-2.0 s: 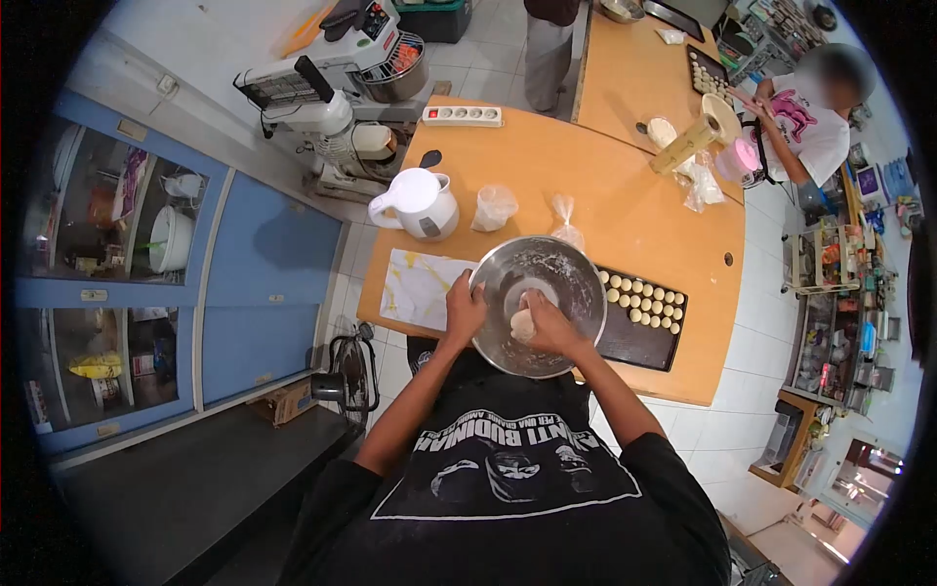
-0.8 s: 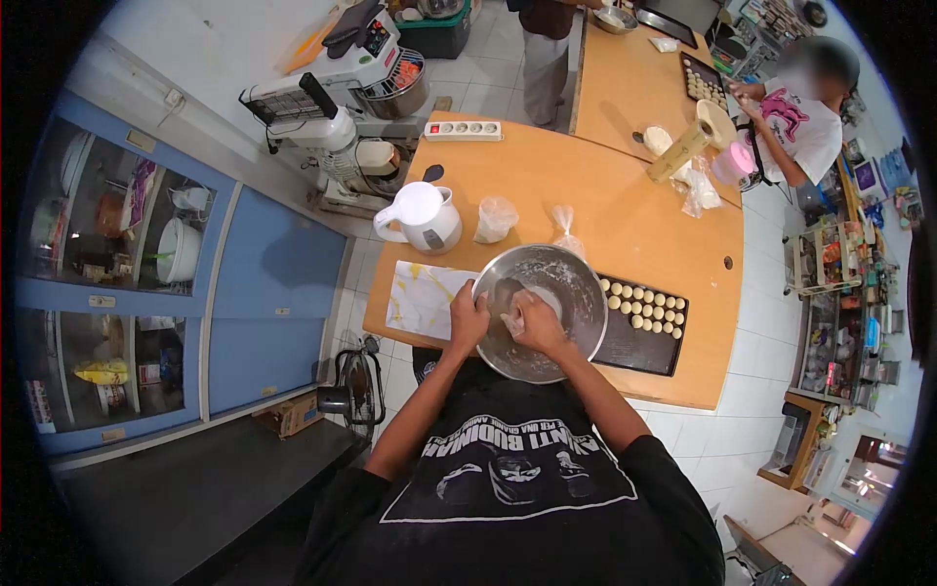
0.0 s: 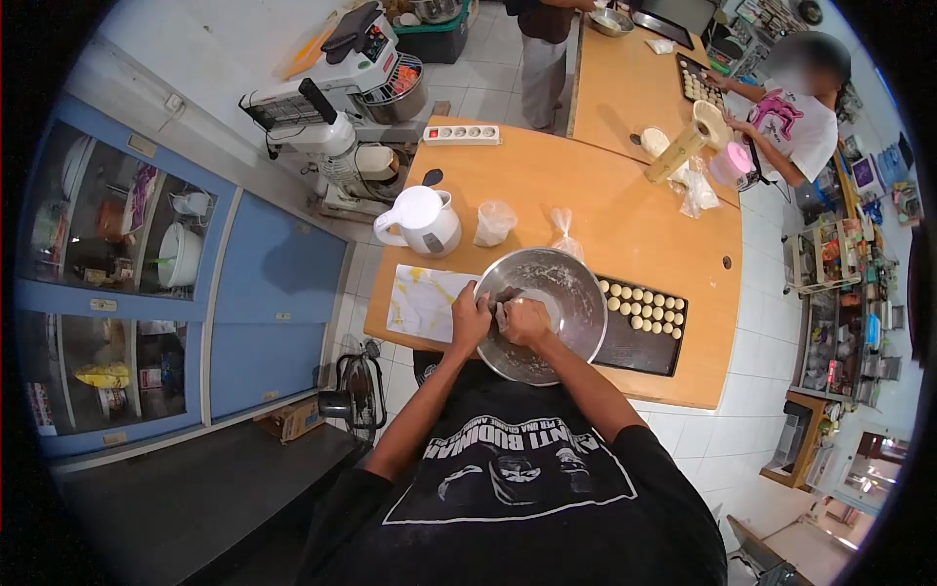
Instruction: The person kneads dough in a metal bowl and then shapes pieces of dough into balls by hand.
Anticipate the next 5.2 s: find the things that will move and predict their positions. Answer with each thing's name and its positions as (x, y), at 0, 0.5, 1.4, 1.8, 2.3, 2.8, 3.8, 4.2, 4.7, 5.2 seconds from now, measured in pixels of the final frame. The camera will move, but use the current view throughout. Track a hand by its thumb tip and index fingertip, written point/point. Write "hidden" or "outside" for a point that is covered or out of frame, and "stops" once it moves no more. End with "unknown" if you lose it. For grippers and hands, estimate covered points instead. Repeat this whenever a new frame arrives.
large lump of dough: (505, 316) (520, 339) (510, 306) (508, 326) (501, 337) (503, 317) (501, 327) (513, 331) (521, 352) (510, 300)
right hand: (498, 309)/(509, 317) (506, 345)/(514, 328) (505, 308)/(509, 296) (495, 331)/(503, 311) (490, 339)/(499, 332) (493, 311)/(505, 316) (496, 323)/(506, 326) (501, 330)/(510, 321) (512, 351)/(520, 343) (499, 308)/(509, 295)

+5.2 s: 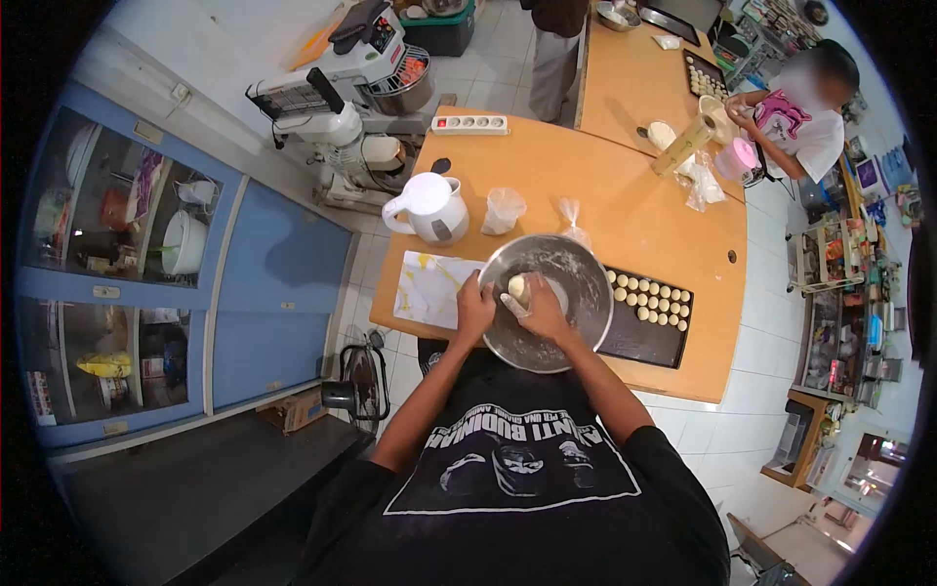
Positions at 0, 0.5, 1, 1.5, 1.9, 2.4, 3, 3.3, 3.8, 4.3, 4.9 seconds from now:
metal mixing bowl: (545, 303) (542, 302) (536, 296) (529, 298) stops
large lump of dough: (518, 287) (526, 328) (510, 321) (496, 326) (510, 314) (517, 309) (509, 282) (506, 290) (517, 311) (519, 316) (514, 327)
left hand: (488, 285)/(481, 271) (486, 284)/(482, 277) (481, 283)/(475, 273) (474, 275)/(470, 271) (474, 274)/(469, 264) (478, 266)/(469, 245) (525, 284)/(523, 273) (525, 291)/(517, 271) (524, 324)/(526, 275) (521, 328)/(526, 305) (515, 342)/(521, 325)
right hand: (507, 294)/(517, 282) (535, 328)/(543, 307) (507, 335)/(514, 298) (489, 325)/(494, 300) (510, 292)/(502, 297) (525, 280)/(522, 282) (551, 289)/(527, 285) (591, 284)/(571, 286) (512, 318)/(519, 306) (518, 326)/(525, 311) (516, 335)/(524, 327)

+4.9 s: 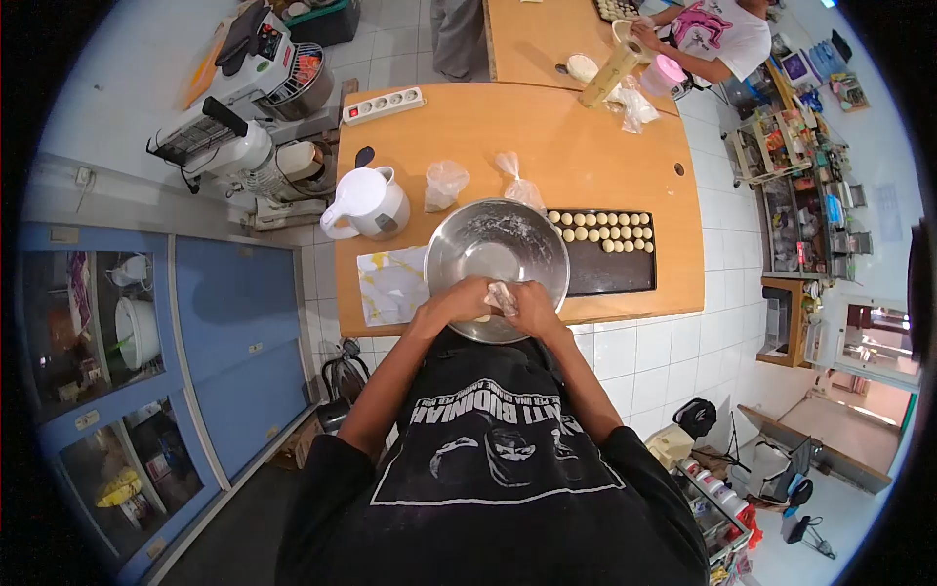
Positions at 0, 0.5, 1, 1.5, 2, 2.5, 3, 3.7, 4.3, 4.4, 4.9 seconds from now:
large lump of dough: (492, 300) (503, 280) (499, 281) (494, 284) (487, 270) (485, 269) hidden hidden (470, 275) stops
small dough ball: hidden hidden hidden hidden (519, 271) (535, 267) (502, 273) (489, 283) hidden hidden hidden
left hand: (498, 315)/(499, 297) (510, 291)/(511, 274) (512, 289)/(512, 276) (511, 281)/(506, 277) (503, 267)/(501, 270) (494, 271)/(482, 251) (497, 258)/(502, 244) (479, 269)/(499, 242) (474, 239)/(511, 227) (461, 230)/(502, 210) (453, 232)/(497, 196)
right hand: (497, 308)/(503, 298) (536, 256)/(517, 265) (521, 264)/(517, 274) (534, 252)/(524, 266) (508, 275)/(508, 282) (527, 269)/(516, 276) (493, 291)/(493, 277) (483, 303)/(488, 280) (476, 252)/(495, 208) (465, 257)/(483, 212) (487, 241)/(504, 187)

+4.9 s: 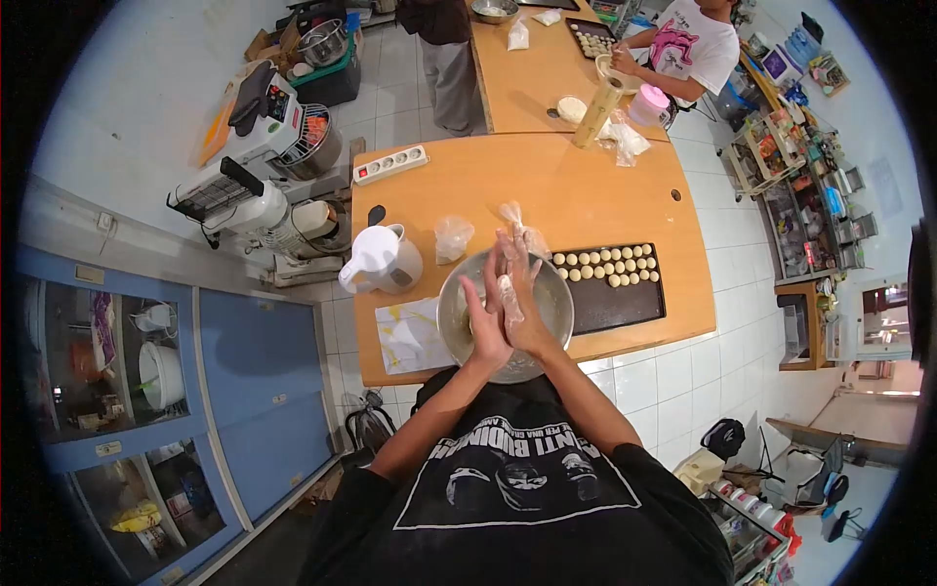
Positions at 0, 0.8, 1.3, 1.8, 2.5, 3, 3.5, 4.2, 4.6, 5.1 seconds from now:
large lump of dough: (476, 317) (476, 317) (476, 317) (476, 317) hidden hidden (483, 314) (489, 328) stops
left hand: (458, 280)/(497, 244) (466, 274)/(485, 218) (466, 325)/(507, 239) (492, 324)/(506, 243) (475, 277)/(512, 270) (496, 294)/(509, 270) (484, 318)/(475, 303) (494, 338)/(482, 315) (492, 329)/(494, 322) (491, 324)/(489, 310)
right hand: (490, 286)/(502, 235) (521, 290)/(512, 245) (551, 287)/(524, 235) (527, 297)/(516, 237) (535, 276)/(537, 250) (528, 308)/(524, 284) (511, 322)/(508, 306) (500, 328)/(499, 312) (507, 329)/(507, 318) (519, 325)/(522, 310)

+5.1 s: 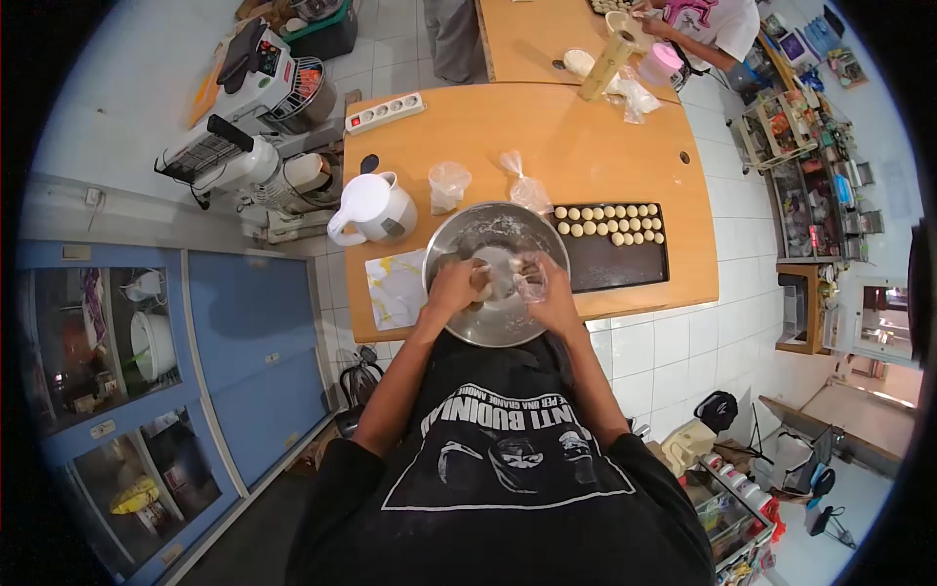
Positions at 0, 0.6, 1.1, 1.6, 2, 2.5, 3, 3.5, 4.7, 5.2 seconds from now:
left hand: (487, 278)/(486, 263) (444, 236)/(481, 232) (455, 230)/(479, 212) (489, 241)/(536, 235) (462, 241)/(507, 214) (488, 241)/(519, 213) (497, 245)/(517, 215) (491, 239)/(512, 209) (495, 242)/(520, 209) (511, 274)/(525, 225)
right hand: (517, 280)/(521, 264) (491, 288)/(488, 261) (470, 319)/(458, 278) (489, 257)/(503, 203) (462, 278)/(473, 209) (483, 292)/(495, 217) (492, 290)/(506, 210) (483, 291)/(493, 214) (494, 260)/(510, 189) (490, 284)/(504, 209)

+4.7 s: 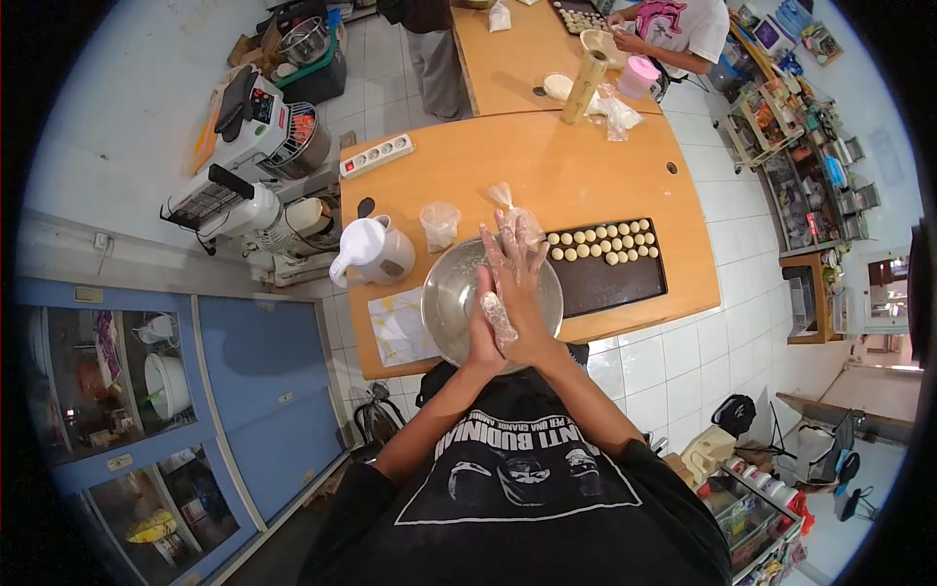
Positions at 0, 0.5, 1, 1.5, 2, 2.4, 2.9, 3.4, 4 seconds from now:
small dough ball: hidden hidden hidden hidden hidden hidden hidden (470, 303) (486, 315)
left hand: (479, 278)/(502, 244) (495, 307)/(508, 259) (503, 304)/(510, 266) (492, 292)/(509, 257) (490, 286)/(508, 252) (457, 270)/(466, 233) (463, 280)/(460, 241) (446, 251)/(492, 223) (465, 260)/(513, 243)
right hand: (477, 295)/(487, 227) (475, 318)/(483, 247) unknown

